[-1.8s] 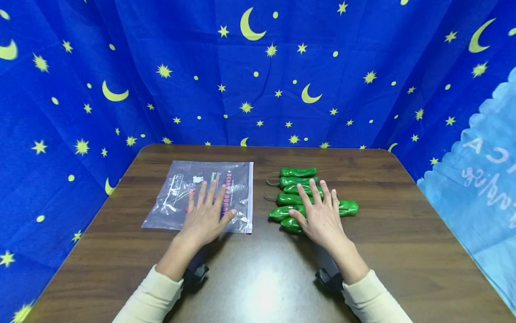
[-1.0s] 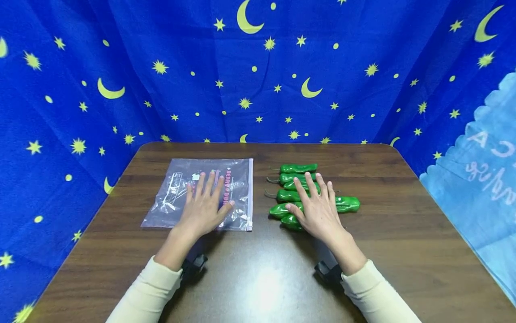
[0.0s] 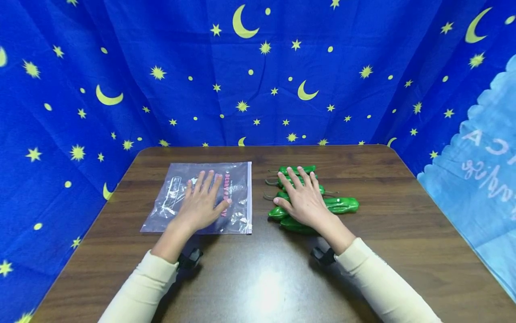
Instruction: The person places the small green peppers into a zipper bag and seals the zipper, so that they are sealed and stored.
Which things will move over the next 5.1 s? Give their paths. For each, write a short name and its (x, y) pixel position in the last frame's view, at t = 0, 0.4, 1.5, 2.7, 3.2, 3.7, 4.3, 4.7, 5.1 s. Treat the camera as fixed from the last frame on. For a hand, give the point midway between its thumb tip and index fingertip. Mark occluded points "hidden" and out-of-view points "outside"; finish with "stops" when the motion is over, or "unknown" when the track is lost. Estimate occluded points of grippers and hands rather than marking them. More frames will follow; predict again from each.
right hand: (275, 186) (269, 184) (253, 180) (250, 190) (250, 192) (249, 191) (244, 189) (240, 187) (237, 187)

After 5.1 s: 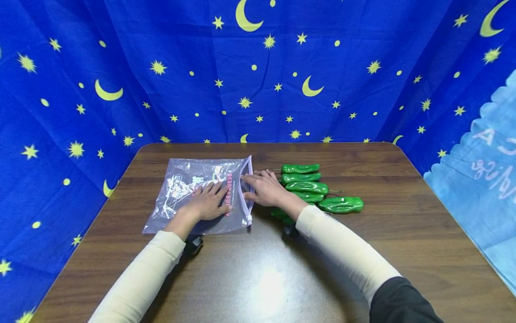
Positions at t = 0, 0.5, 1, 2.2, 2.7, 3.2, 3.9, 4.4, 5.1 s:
right hand: (239, 186) (236, 188) (237, 188) (237, 191) (237, 193) (237, 193) (240, 189) (248, 187) (267, 184)

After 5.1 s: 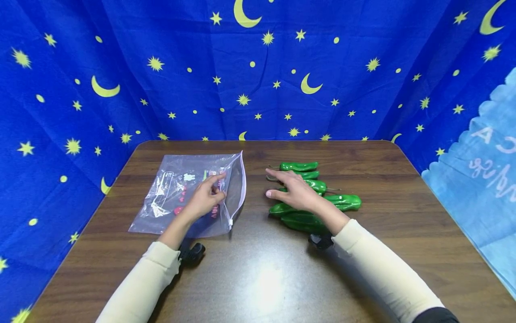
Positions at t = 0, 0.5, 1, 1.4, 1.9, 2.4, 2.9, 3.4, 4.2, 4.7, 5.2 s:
green pepper: (306, 222) (306, 222) (306, 222) (306, 222) (307, 223) (306, 223) (304, 212) (296, 201) (270, 194) (254, 193) (245, 194)
right hand: (265, 182) (289, 188) (307, 212) (315, 221) (317, 224) (318, 225) (315, 215) (307, 204) (281, 195) (264, 191) (256, 193)

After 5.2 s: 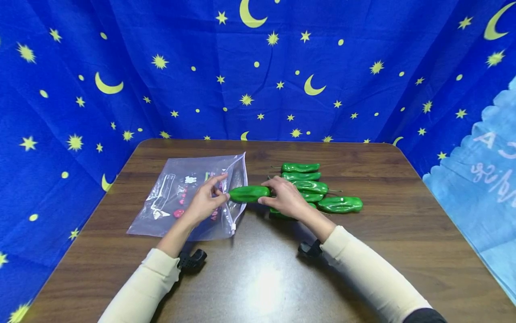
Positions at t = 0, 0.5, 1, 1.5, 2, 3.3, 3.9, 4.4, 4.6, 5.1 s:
green pepper: (248, 194) (239, 195) (230, 196) stops
plump green pepper: (340, 205) (340, 205) (340, 205) (340, 205) (340, 205) (340, 205) (348, 201) (343, 194) stops
left hand: (226, 185) (224, 185) (221, 182) stops
right hand: (258, 193) (247, 195) (239, 196) (243, 193) (264, 192) (303, 208) (304, 212) (304, 214) (304, 213) (300, 211)

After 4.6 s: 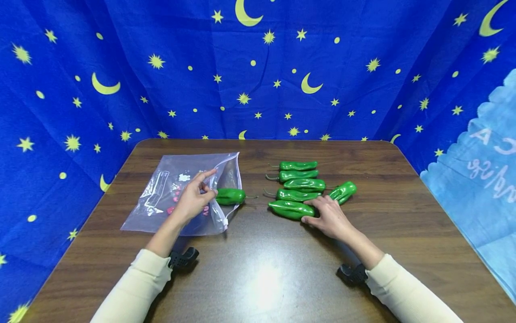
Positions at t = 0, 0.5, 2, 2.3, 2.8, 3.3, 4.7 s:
green pepper: (226, 196) (226, 196) (222, 193) (219, 192) (200, 195) (182, 199) (179, 200)
green pepper: (292, 210) (287, 206) (258, 195) (250, 192) (240, 192) (231, 194) (231, 195)
right hand: (302, 211) (297, 209) (268, 195) (260, 193) (248, 193) (241, 195) (257, 194)

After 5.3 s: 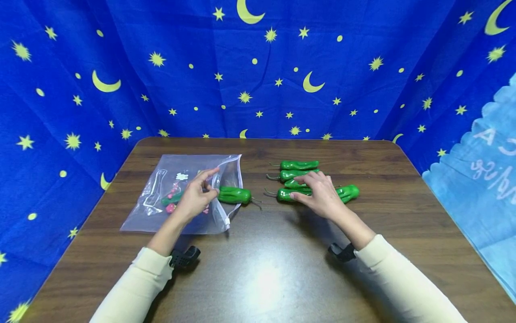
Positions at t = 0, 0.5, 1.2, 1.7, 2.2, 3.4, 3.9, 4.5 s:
green pepper: (231, 195) (231, 195) (231, 195) (231, 195) (231, 195) (221, 192) (198, 181) (196, 175)
slender green pepper: (298, 195) (298, 195) (298, 196) (298, 196) (295, 196) (274, 199) (260, 197) (245, 197)
right hand: (291, 189) (305, 192) (307, 199) (308, 199) (303, 198) (279, 197) (266, 194) (250, 196)

